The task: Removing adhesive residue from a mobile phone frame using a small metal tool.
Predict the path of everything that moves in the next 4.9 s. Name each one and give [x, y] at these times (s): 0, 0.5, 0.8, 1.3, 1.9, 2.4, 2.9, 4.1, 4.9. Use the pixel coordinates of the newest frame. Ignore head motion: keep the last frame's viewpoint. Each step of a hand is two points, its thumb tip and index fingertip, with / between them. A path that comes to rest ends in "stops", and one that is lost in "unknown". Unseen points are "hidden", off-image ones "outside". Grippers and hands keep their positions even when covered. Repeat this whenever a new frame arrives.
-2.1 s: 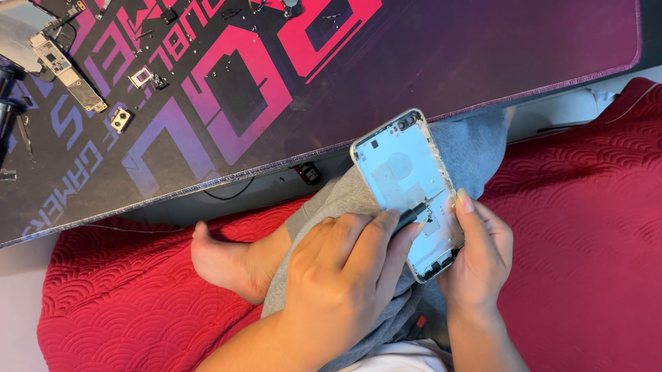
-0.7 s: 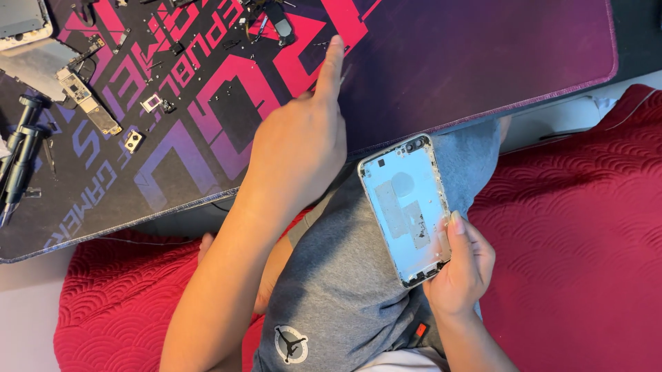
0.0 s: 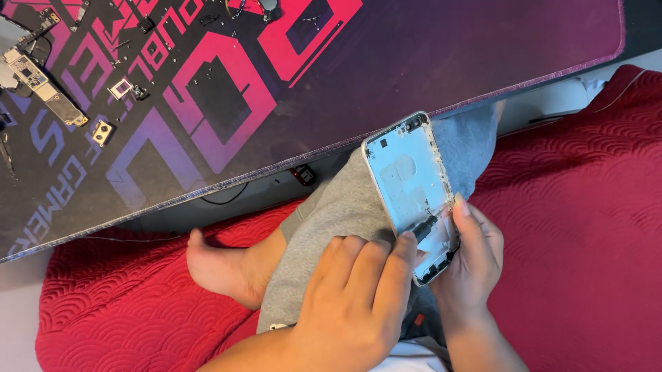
silver phone back housing: [412, 196] [413, 197] [413, 196] [414, 195] [416, 196] [411, 196] [412, 197] [402, 208] [401, 208]
black precision screwdriver: [422, 229] [418, 226] [417, 225] [417, 226] [405, 232] [402, 231] [408, 224] [310, 92] [338, 86]
left hand: [403, 255]/[406, 233] [411, 248]/[402, 231] [410, 247]/[401, 230] [408, 246]/[401, 231] [421, 269]/[387, 201] [413, 264]/[372, 201] [394, 235]/[383, 201] [314, 96]/[306, 107] [312, 135]/[330, 63]
right hand: [461, 202]/[446, 237] [461, 202]/[440, 229] [461, 201]/[446, 231] [461, 202]/[449, 232] [460, 205]/[438, 222] [459, 203]/[437, 224] [461, 203]/[437, 219] [453, 213]/[449, 254] [455, 214]/[449, 255]

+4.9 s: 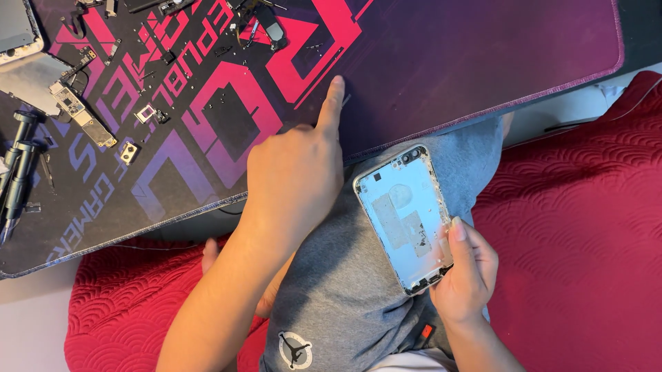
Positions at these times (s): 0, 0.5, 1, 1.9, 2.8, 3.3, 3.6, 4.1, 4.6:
silver phone back housing: [405, 219] [405, 223] [415, 228] [411, 216] [419, 259] [395, 256] [416, 268] stops
black precision screwdriver: [342, 104] [413, 263] [440, 246] [342, 18] [350, 237] [366, 171] [399, 288] [379, 238] [379, 237]
small metal bracket: hidden hidden hidden outside [334, 45] stops
left hand: [319, 150]/[335, 84] [390, 229]/[412, 233] [410, 212]/[416, 225] [331, 34]/[305, 44] [371, 248]/[337, 260] [406, 214]/[366, 204] [362, 289]/[384, 242] [368, 276]/[374, 244] [380, 262]/[372, 242]
right hand: [458, 225]/[453, 266] [462, 224]/[464, 265] [455, 221]/[461, 257] [467, 215]/[485, 253] [496, 264]/[490, 206] [411, 249]/[433, 253] [429, 242]/[436, 271] [429, 239]/[434, 271] [429, 237]/[429, 271]

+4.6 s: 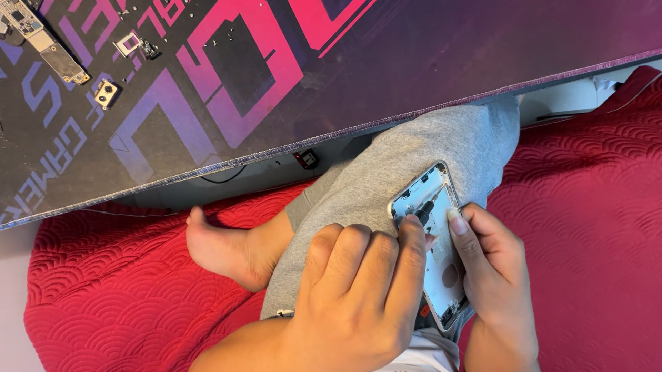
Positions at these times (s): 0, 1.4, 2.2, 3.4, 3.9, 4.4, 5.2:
silver phone back housing: [433, 245] [429, 241] [426, 239] [417, 237] [416, 238] [429, 246] [428, 242]
black precision screwdriver: [423, 212] [409, 225] [411, 220] [314, 47] [321, 41] [455, 259] [431, 226]
left hand: [426, 242]/[411, 218] [433, 260]/[383, 195] [433, 241]/[388, 221] [303, 67]/[305, 33] [321, 58]/outside [447, 272]/[439, 251] [417, 249]/[418, 231]

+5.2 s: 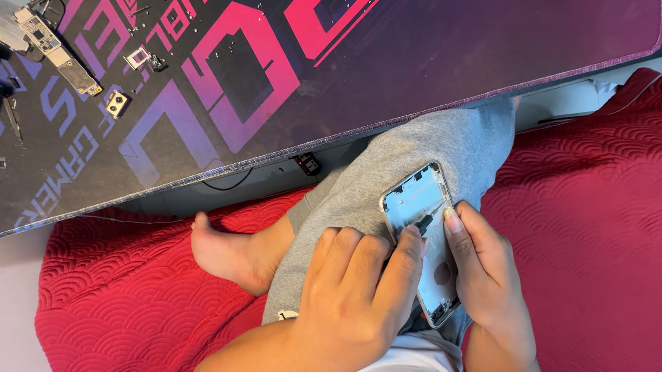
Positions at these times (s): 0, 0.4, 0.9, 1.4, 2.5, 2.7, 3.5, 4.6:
silver phone back housing: [425, 243] [427, 245] [421, 241] [420, 242] [419, 241] [417, 239] [414, 242] [454, 287]
black precision screwdriver: [422, 224] [412, 231] [410, 228] [409, 228] [372, 214] [373, 212] hidden hidden
left hand: [409, 246]/[411, 229] [439, 243]/[400, 216] [401, 253]/[389, 220] [409, 256]/[389, 213] [388, 239]/[357, 213] [380, 218]/[350, 212] [307, 106]/[318, 37] [394, 194]/[393, 181]
right hand: [448, 217]/[449, 252] [448, 221]/[449, 251] [447, 218]/[447, 251] [446, 219]/[448, 251] [447, 220]/[449, 250] [443, 219]/[444, 248] [441, 219]/[447, 251] [485, 267]/[494, 286]

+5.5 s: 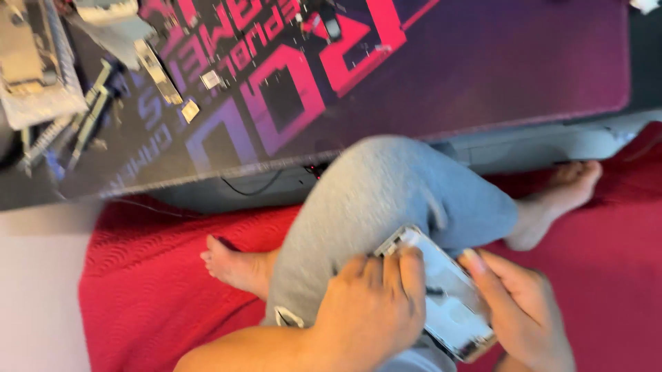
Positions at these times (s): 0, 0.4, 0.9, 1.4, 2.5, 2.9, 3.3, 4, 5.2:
silver phone back housing: [440, 293] [446, 261] [455, 265] [420, 247] [408, 224] stops
black precision screwdriver: [430, 292] [376, 85] [345, 42] [343, 112] [377, 253] [394, 235] [394, 224] [392, 225] [400, 221]
small metal bracket: hidden [409, 92] [381, 32] [357, 58] stops
left hand: [409, 269]/[407, 256] [361, 87]/[364, 84] [354, 55]/[340, 37] [335, 113]/[339, 88] [361, 277]/[367, 257] [385, 252]/[386, 239] [388, 244]/[385, 231] [386, 245]/[384, 233] [385, 241]/[384, 226]
right hand: [472, 259]/[473, 293] [489, 229]/[489, 270] [454, 315]/[451, 266] [404, 310]/[432, 228] [374, 279]/[407, 214] [383, 273]/[405, 226] [381, 269]/[405, 231] [378, 272]/[404, 232] [384, 271]/[413, 221]

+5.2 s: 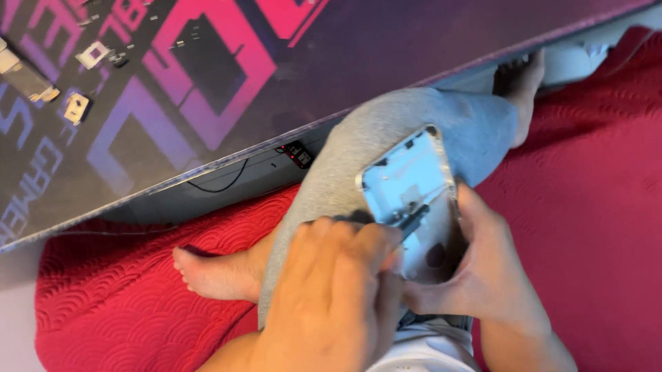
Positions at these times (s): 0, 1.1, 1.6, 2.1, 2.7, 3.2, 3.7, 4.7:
silver phone back housing: [413, 207] [410, 204] [409, 205] [406, 206] [403, 212] [401, 214] [402, 222] [401, 214]
black precision screwdriver: [410, 222] [406, 230] [413, 219] [409, 235] [422, 254] [239, 75] [238, 81] [237, 94]
left hand: [393, 254]/[388, 234] [412, 255]/[378, 218] [393, 255]/[389, 229] [450, 267]/[385, 214] [413, 254]/[387, 245] [249, 73]/[239, 78] [266, 68]/[275, 2] [238, 127]/[216, 83]
right hand: [393, 279]/[417, 205] [394, 274]/[421, 210] [397, 276]/[423, 218] [412, 280]/[416, 209] [399, 284]/[433, 231] [382, 281]/[424, 229] [378, 281]/[410, 228] [385, 283]/[420, 229]

